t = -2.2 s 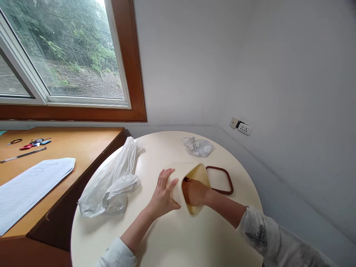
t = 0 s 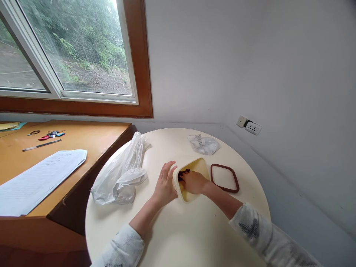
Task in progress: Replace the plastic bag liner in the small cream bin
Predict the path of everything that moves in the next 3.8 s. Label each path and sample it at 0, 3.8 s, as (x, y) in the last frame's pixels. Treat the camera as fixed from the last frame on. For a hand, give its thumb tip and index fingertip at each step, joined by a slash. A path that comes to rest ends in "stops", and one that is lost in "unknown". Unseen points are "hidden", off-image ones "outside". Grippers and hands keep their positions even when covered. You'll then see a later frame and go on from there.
small cream plastic bin: (190, 178) (183, 169)
left hand: (182, 185)/(178, 166) (178, 181)/(169, 160)
right hand: (182, 182)/(182, 183) (189, 185)/(181, 189)

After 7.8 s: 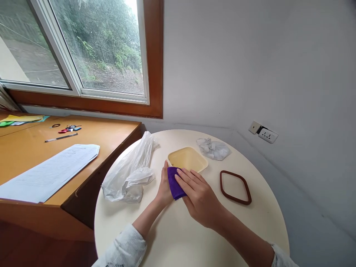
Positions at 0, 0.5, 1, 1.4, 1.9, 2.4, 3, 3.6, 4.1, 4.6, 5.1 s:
small cream plastic bin: hidden (187, 167) (186, 170) (186, 170) (186, 165) (185, 165) (184, 164) (185, 166) (187, 163) (183, 157) (182, 152)
brown square bin rim ring: (235, 188) (235, 188) (235, 188) (235, 188) (235, 188) (235, 188) (235, 188) (237, 179) (238, 173) (229, 171) (223, 171)
purple cloth: (176, 182) (162, 159) (184, 147) (196, 152) (190, 170) (196, 172) (217, 185) (220, 184) (227, 178) (222, 180) (216, 182)
right hand: (184, 193)/(174, 176) (168, 165)/(161, 164) (189, 149)/(185, 151) (203, 156)/(198, 158) (192, 178)/(189, 172) (204, 168)/(193, 166) (220, 183)/(217, 181) (226, 184)/(220, 180) (231, 179)/(226, 171) (227, 180)/(224, 172) (221, 183)/(218, 173)

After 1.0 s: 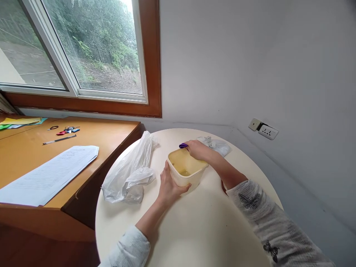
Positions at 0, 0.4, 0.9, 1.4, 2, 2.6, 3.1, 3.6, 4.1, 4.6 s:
small cream plastic bin: (186, 169) (187, 169) (186, 164) (185, 164) (185, 164) (185, 165) (187, 162) (183, 156) (182, 151) (182, 150)
brown square bin rim ring: (236, 184) (236, 184) (236, 184) (236, 184) (236, 184) (238, 177) (239, 170) (231, 169) (224, 169) (200, 179)
purple cloth: (184, 146) (196, 151) (190, 169) (197, 171) (218, 183) (221, 182) (228, 176) (223, 178) (217, 180) (196, 199)
right hand: (189, 148)/(185, 150) (204, 155)/(199, 156) (193, 178)/(190, 171) (205, 167)/(193, 165) (221, 181)/(217, 179) (227, 182)/(220, 178) (232, 177)/(227, 169) (228, 179)/(225, 170) (222, 181)/(219, 172) (200, 199)/(191, 189)

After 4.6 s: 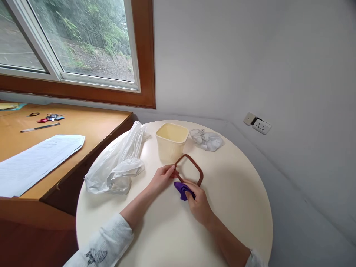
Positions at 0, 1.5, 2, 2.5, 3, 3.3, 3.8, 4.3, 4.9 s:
brown square bin rim ring: (189, 171) (176, 195) (181, 195) (177, 189) (176, 186) (175, 186) (176, 186) (175, 187) (172, 177)
purple cloth: (183, 191) (178, 174) (178, 173) (165, 181) (161, 200) (175, 208) (188, 201) (187, 180) (197, 169)
left hand: (176, 166)/(180, 168) (169, 163)/(173, 175) (171, 165)/(183, 168) (165, 164)/(175, 168) (172, 169)/(175, 166) (171, 169)/(175, 166) (171, 168)/(176, 166) (170, 167)/(176, 166) (168, 167)/(174, 166)
right hand: (187, 190)/(179, 181) (180, 180)/(177, 168) (177, 178)/(176, 166) (167, 189)/(159, 177) (167, 214)/(154, 200) (182, 223)/(168, 208) (198, 218)/(185, 198) (193, 190)/(184, 178) (201, 165)/(196, 164)

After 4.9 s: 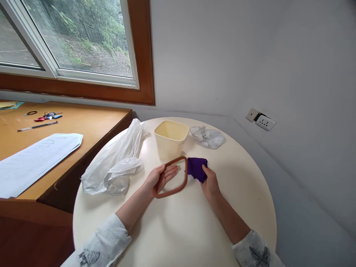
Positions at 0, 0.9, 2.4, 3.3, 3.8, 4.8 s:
brown square bin rim ring: (171, 177) (177, 188) (187, 181) (188, 169) (187, 179) (188, 185)
purple cloth: (197, 168) (188, 174) (197, 175) (196, 174) (197, 175) (198, 172)
left hand: (167, 166)/(173, 165) (172, 166)/(172, 171) (174, 168)/(179, 180) (185, 177)/(190, 184) (179, 169)/(178, 183) (175, 168)/(171, 182)
right hand: (202, 164)/(196, 163) (191, 172)/(187, 165) (197, 169)/(196, 166) (198, 167)/(197, 167) (198, 167)/(197, 166) (199, 168)/(198, 164)

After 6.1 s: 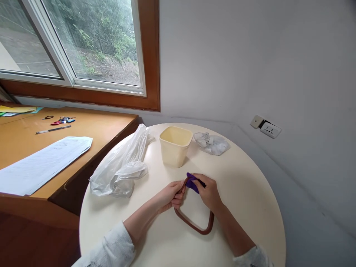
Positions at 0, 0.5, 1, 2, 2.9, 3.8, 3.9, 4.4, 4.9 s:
brown square bin rim ring: (194, 206) (194, 200) (194, 200) (188, 189) (186, 190) (188, 190) (192, 186) (235, 164) (234, 176)
purple cloth: (192, 182) (216, 176) (211, 175) (217, 177) (229, 182) (238, 186) stops
left hand: (185, 179)/(182, 192) (182, 176)/(179, 188) (181, 177)/(178, 188) (181, 176)/(179, 182) (179, 174)/(178, 182) (180, 175)/(180, 181) stops
right hand: (195, 179)/(189, 175) (219, 169)/(213, 167) (213, 168)/(207, 167) (218, 170)/(216, 170) (233, 173)/(232, 172) (202, 178)/(198, 179) (206, 175)/(203, 177) (248, 176)/(248, 169) (246, 185)/(249, 178)

